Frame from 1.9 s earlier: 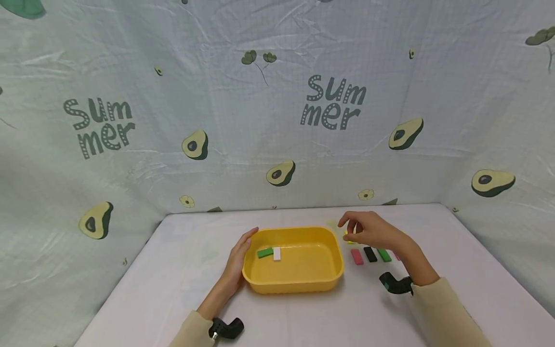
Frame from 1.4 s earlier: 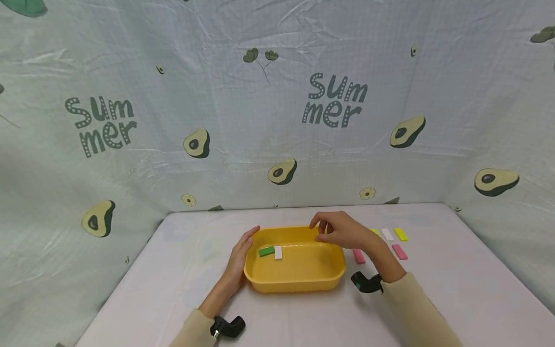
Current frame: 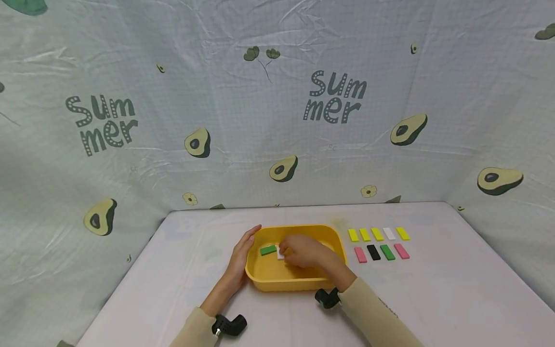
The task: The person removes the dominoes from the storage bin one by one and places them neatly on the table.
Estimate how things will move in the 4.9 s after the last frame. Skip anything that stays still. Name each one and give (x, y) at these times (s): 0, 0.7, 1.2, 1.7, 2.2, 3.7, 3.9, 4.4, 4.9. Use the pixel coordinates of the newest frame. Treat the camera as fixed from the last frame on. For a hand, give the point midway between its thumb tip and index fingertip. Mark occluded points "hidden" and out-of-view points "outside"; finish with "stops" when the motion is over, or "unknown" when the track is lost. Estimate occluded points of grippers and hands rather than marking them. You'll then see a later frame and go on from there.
white domino: (280, 253) (280, 260) (281, 261) (283, 260) (288, 254) (368, 227) (381, 229) (407, 235) (417, 243)
right hand: (280, 257) (281, 257) (278, 264) (278, 264) (281, 257) (362, 230) (373, 231) (400, 236) (411, 244)

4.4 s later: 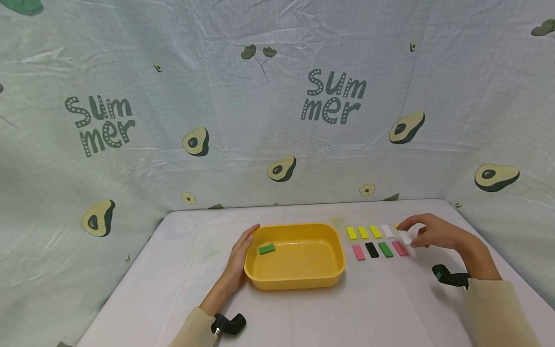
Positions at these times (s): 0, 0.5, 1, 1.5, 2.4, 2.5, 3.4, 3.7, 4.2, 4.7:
white domino: (405, 237) (415, 246) stops
right hand: (399, 238) (410, 245) (409, 248) (410, 243) (377, 223) (372, 223) (326, 232) (309, 233) (282, 242) (267, 256)

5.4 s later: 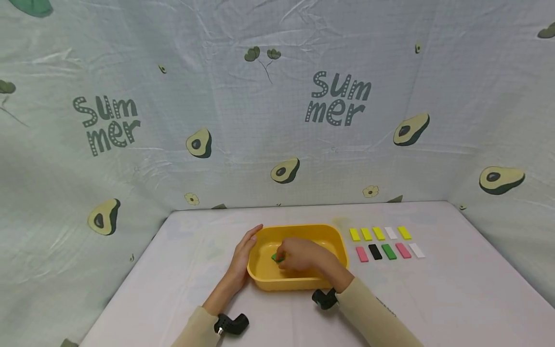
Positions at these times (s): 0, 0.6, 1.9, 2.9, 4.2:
green domino: (277, 256) (279, 264) (297, 251) (358, 251) (371, 281)
right hand: (274, 265) (273, 269) (291, 254) (352, 253) (366, 282)

